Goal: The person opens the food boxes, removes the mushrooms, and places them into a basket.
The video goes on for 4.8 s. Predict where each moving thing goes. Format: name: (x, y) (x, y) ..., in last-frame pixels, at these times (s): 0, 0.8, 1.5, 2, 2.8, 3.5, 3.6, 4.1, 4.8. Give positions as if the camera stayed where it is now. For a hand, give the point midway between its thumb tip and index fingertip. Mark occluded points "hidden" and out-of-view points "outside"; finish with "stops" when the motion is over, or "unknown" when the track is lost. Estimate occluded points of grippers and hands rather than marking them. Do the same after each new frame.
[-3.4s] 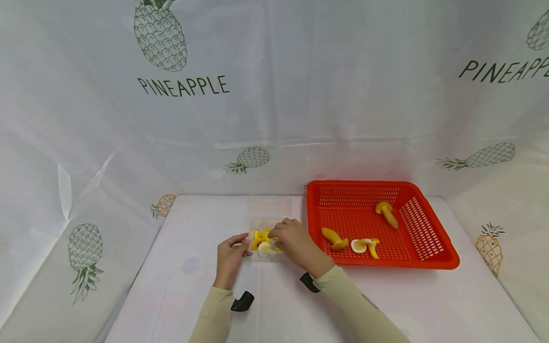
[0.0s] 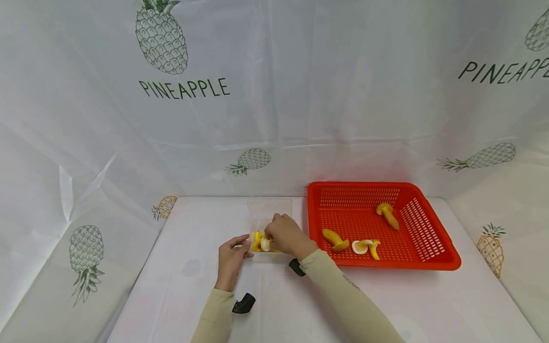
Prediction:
yellow mushroom with wide white cap: (267, 244) (306, 227) (350, 224) (357, 224) (365, 217) (379, 227) stops
right hand: (269, 246) (312, 234) (357, 232) (364, 230) (365, 229) (311, 239) (303, 240) (279, 246) (278, 249)

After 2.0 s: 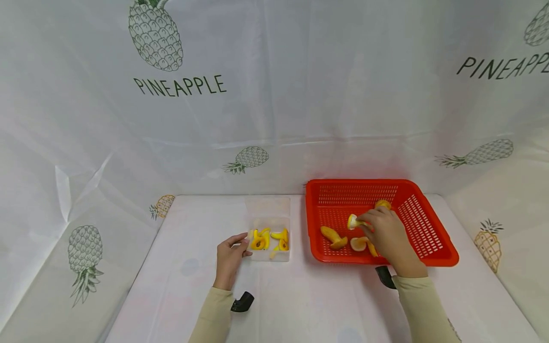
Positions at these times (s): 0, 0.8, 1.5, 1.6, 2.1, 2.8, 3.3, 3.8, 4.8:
yellow mushroom with wide white cap: (355, 222) (363, 215) (378, 226) stops
small yellow chanterelle mushroom: (280, 235) (280, 235) (280, 235) (280, 235) (280, 235) (280, 235) (275, 234) (270, 232) (340, 213)
right hand: (362, 228) (363, 227) (310, 237) (301, 238) (277, 245) (277, 248) (277, 250) (280, 241) (349, 226)

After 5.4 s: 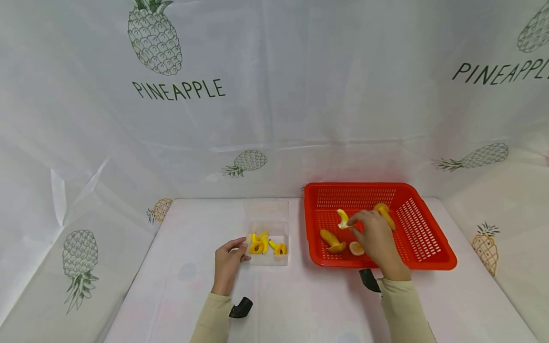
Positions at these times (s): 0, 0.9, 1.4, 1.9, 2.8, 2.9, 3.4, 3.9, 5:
yellow chanterelle with pale cap: (256, 244) (256, 244) (256, 244) (256, 244) (254, 246) (254, 245) (255, 239) (270, 230) (354, 227)
right hand: (353, 231) (355, 234) (318, 237) (269, 244) (256, 250) (255, 250) (258, 248) (274, 241) (363, 240)

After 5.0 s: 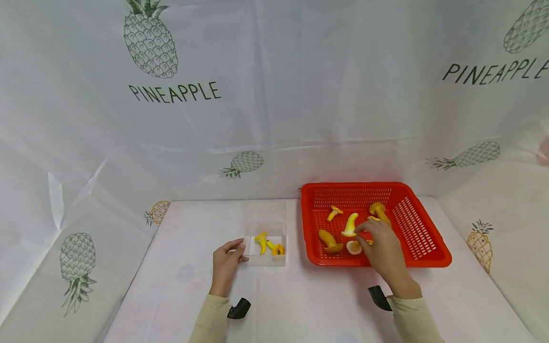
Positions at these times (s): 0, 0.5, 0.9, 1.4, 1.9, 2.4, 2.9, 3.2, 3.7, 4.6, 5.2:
yellow chanterelle with pale cap: (350, 226) (353, 228) (349, 251) stops
yellow chanterelle with hollow cap: (276, 249) (276, 249) (276, 249) (276, 249) (276, 249) (276, 249) (276, 249) (273, 249) (273, 249) (285, 228) (322, 224)
right hand: (359, 239) (362, 240) (358, 241) (334, 245) (284, 249) (271, 251) (271, 251) (271, 251) (272, 252) (289, 240) (328, 235)

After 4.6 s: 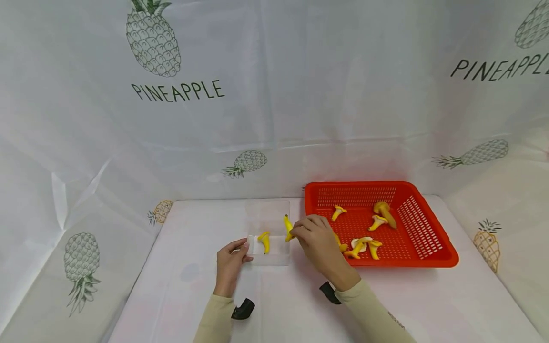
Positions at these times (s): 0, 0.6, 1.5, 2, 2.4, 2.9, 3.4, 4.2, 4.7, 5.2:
yellow chanterelle with hollow cap: (289, 228) (326, 223) (327, 251) stops
curved yellow chanterelle mushroom: (265, 241) (265, 241) (265, 241) (265, 241) (265, 241) (265, 241) (265, 244) (267, 245) (277, 233) (311, 227)
right hand: (294, 240) (332, 235) (329, 242) (293, 250) (271, 247) (263, 243) (264, 245) (267, 245) (281, 232) (318, 229)

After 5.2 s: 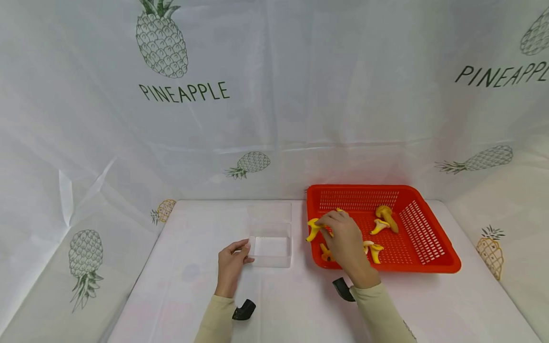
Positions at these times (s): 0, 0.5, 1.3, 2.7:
curved yellow chanterelle mushroom: (313, 229) (337, 229) (347, 242) (345, 254)
right hand: (320, 231) (346, 232) (357, 242) (377, 247)

